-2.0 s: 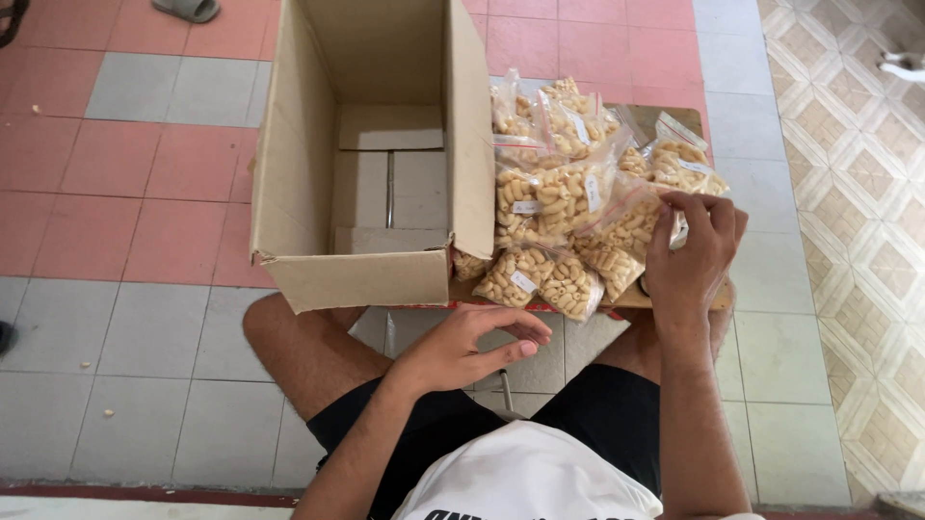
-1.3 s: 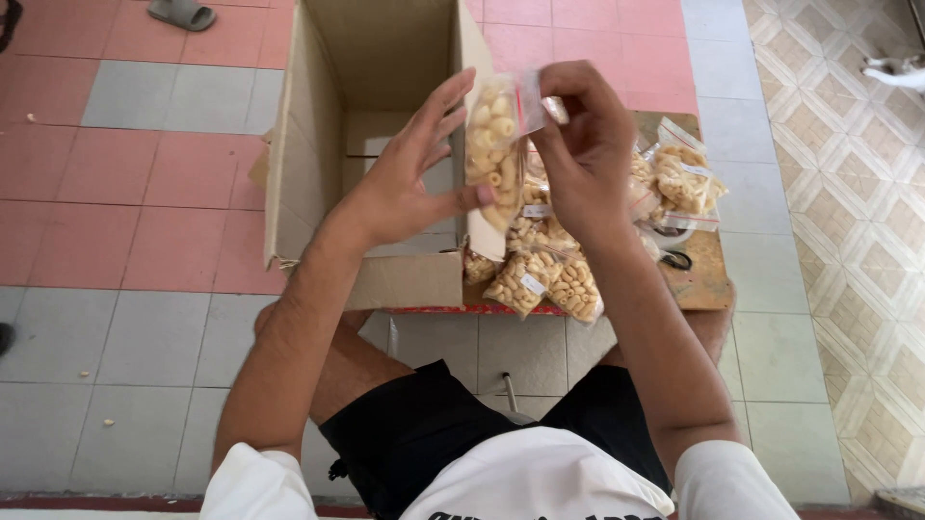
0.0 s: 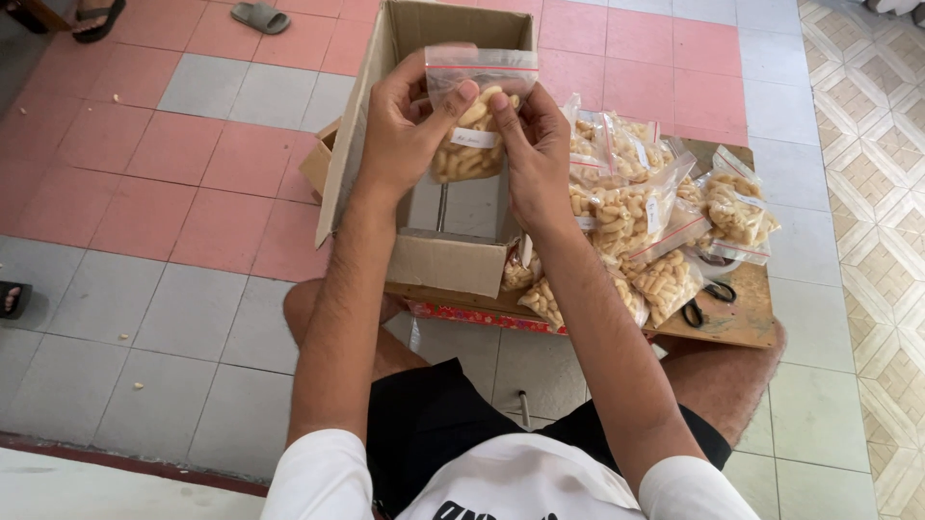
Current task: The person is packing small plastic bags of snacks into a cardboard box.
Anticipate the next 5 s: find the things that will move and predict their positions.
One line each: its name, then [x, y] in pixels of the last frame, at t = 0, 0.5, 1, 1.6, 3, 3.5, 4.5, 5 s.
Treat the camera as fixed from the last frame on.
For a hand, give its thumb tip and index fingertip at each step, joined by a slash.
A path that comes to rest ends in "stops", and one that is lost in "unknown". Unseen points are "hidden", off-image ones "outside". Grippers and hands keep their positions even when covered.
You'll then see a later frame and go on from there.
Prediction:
labeled zip bag of snacks: [474, 118] [487, 118] [485, 119] [487, 127] [451, 150] [454, 157] [444, 182] [435, 171]
left hand: [473, 89]/[471, 72] [480, 104]/[473, 98] [474, 97]/[469, 112] [475, 100]/[464, 119] [435, 184]/[417, 131] [446, 193]/[432, 145] [464, 212]/[443, 151] [456, 203]/[404, 121]
right hand: [496, 97]/[488, 95] [506, 98]/[500, 95] [519, 96]/[507, 109] [533, 100]/[513, 117] [446, 194]/[468, 135] [449, 206]/[477, 140] [446, 204]/[471, 155] [439, 202]/[426, 135]

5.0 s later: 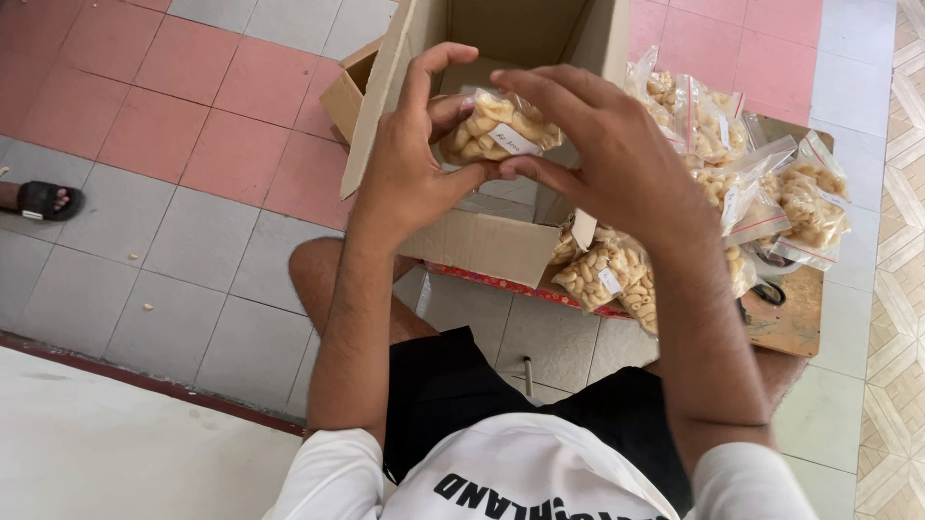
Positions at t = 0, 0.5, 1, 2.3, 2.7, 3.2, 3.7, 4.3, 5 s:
labeled zip bag of snacks: [500, 127] [472, 77] [505, 209] stops
labeled zip bag of snacks: [723, 194] [723, 194] [723, 194] [723, 194] [723, 194] [723, 194] [723, 194] [612, 82] [504, 66]
left hand: [518, 168]/[472, 58] [509, 129]/[376, 2] [475, 108]/[429, 32] [484, 112]/[470, 71] [487, 110]/[474, 76] [487, 94]/[468, 74] [503, 101]/[484, 88] [540, 159]/[514, 75] [515, 120]/[492, 72]
right hand: [499, 165]/[496, 79] [491, 94]/[463, 40] [502, 203]/[491, 181] [472, 171]/[460, 157] [477, 150]/[462, 136] [601, 164]/[595, 135] [719, 191]/[749, 182] [641, 74]/[659, 42] [544, 76]/[520, 63]

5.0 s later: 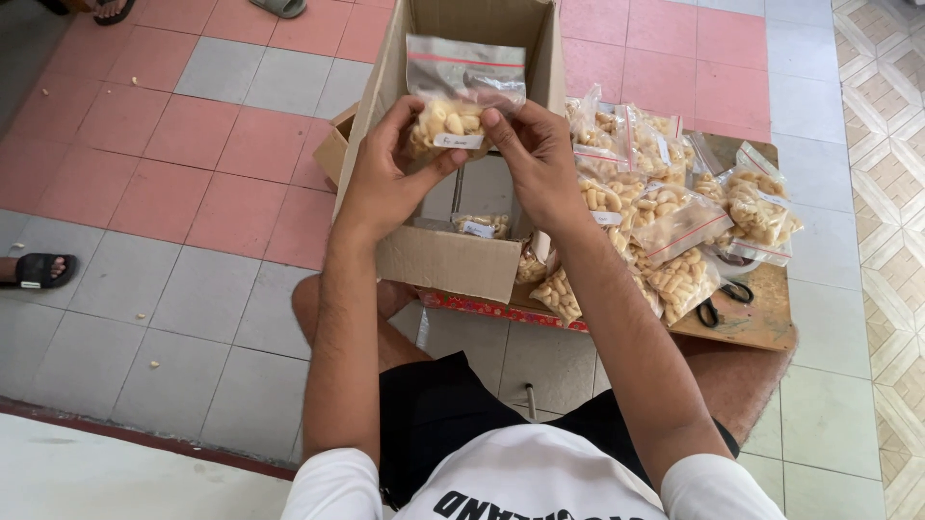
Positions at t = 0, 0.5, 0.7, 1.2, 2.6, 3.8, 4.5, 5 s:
labeled zip bag of snacks: [457, 110] [459, 122] [458, 124] [459, 127] [465, 130] [453, 128] [448, 137] [454, 139]
left hand: [468, 151]/[446, 115] [440, 126]/[440, 120] [443, 124]/[442, 118] [442, 130]/[441, 127] [443, 135]/[446, 134] [417, 122]/[418, 123] [461, 173]/[390, 91] [479, 170]/[442, 119]
right hand: [486, 115]/[469, 106] [484, 117]/[464, 110] [482, 110]/[459, 113] [487, 120]/[466, 114] [492, 119]/[483, 124] [479, 143]/[478, 104] [454, 159]/[471, 120] [464, 155]/[479, 115]

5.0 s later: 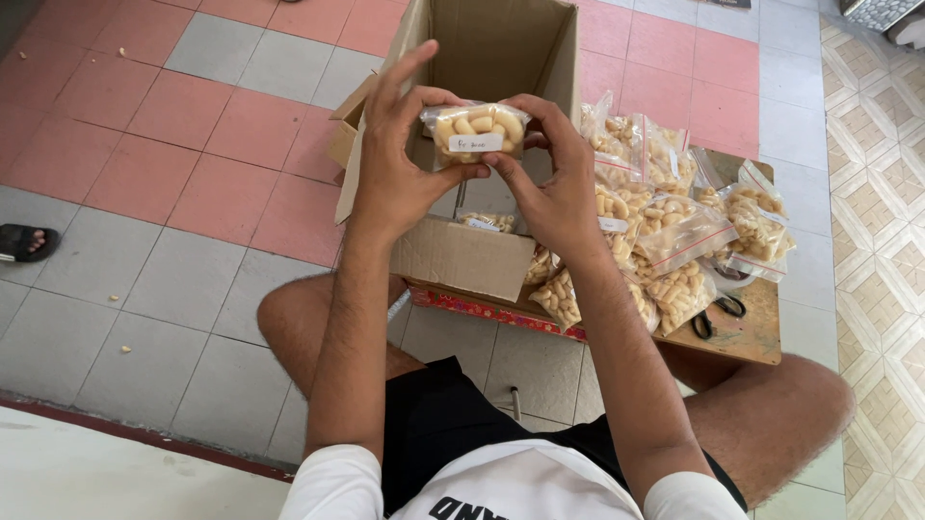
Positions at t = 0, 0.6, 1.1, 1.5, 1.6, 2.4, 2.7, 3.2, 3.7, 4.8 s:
labeled zip bag of snacks: [476, 130] [496, 204] [502, 153] [448, 175] [439, 184] [421, 228] [421, 224] [432, 220] stops
labeled zip bag of snacks: [614, 215] [614, 215] [614, 215] [614, 215] [614, 215] [614, 215] [614, 215] [614, 215] [614, 215] [624, 185]
left hand: [498, 164]/[465, 109] [493, 247]/[478, 183] [478, 240]/[431, 191] [458, 241]/[432, 231] [456, 240]/[432, 232] [454, 243]/[434, 231] [453, 244]/[433, 232] [451, 244]/[430, 231] [447, 240]/[423, 228] [512, 133]/[501, 141]
right hand: [486, 147]/[503, 108] [496, 226]/[523, 168] [500, 171]/[519, 130] [437, 172]/[435, 152] [434, 181]/[433, 161] [430, 231]/[415, 213] [434, 241]/[399, 215] [424, 204]/[419, 177] [539, 181]/[566, 123] [627, 218]/[656, 184]

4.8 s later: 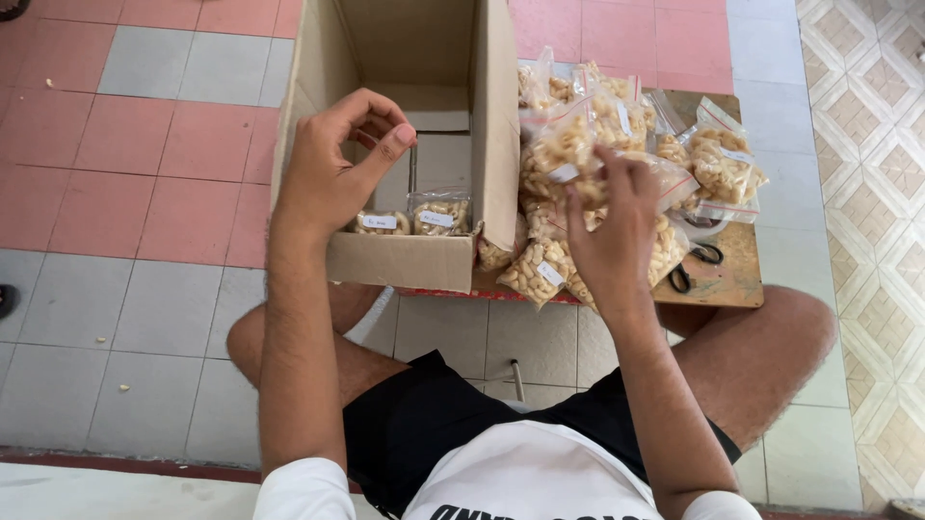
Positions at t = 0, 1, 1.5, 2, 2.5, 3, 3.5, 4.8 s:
labeled zip bag of snacks: [561, 156] [362, 126] [377, 112] [392, 102] [383, 107] [399, 131] [401, 125] [371, 115]
left hand: [413, 128]/[407, 138] [339, 99]/[357, 88] [377, 116]/[369, 100] [413, 161]/[402, 101] [380, 136]/[382, 60] [398, 133]/[396, 102] [396, 133]/[338, 114] [362, 135]/[288, 80]
right hand: [571, 190]/[595, 149] [384, 110]/[376, 86] [400, 96]/[394, 86] [383, 121]/[402, 111] [375, 129]/[383, 78] [434, 95]/[427, 78] [458, 86]/[439, 96] [372, 155]/[396, 98]

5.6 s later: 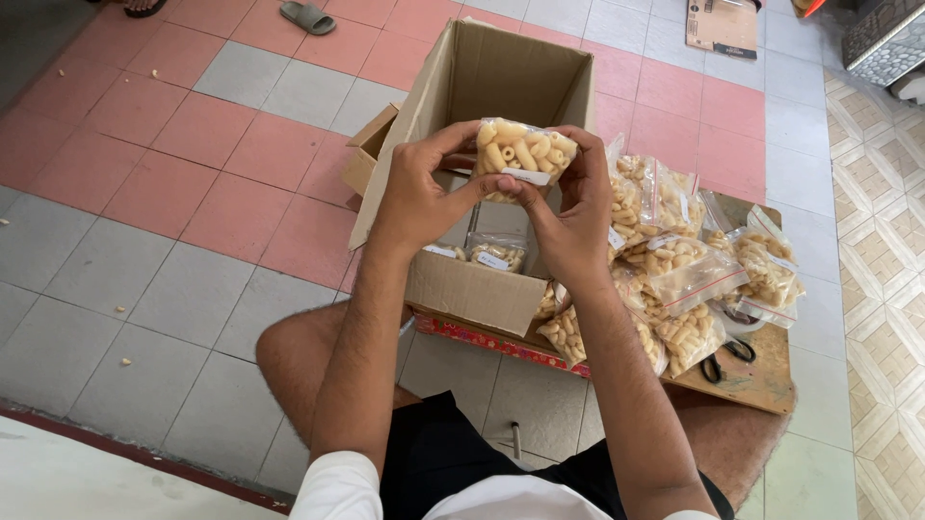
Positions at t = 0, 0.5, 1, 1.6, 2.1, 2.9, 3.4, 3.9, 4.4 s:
labeled zip bag of snacks: [522, 155] [485, 179] [466, 188] [493, 192] [500, 213] [501, 225] stops
left hand: [519, 188]/[501, 133] [477, 204]/[452, 165] [473, 211]/[433, 141] [502, 270]/[446, 268] [496, 260]/[449, 263] [494, 260]/[448, 260] [498, 263]/[453, 258] [496, 266]/[447, 259] [480, 270]/[436, 265]
right hand: [502, 181]/[551, 130] [472, 206]/[499, 140] [467, 226]/[458, 163] [499, 201]/[476, 170] [505, 226]/[496, 204] [496, 234]/[488, 210] [492, 202]/[483, 168] [583, 231]/[577, 214] [747, 260]/[768, 249]

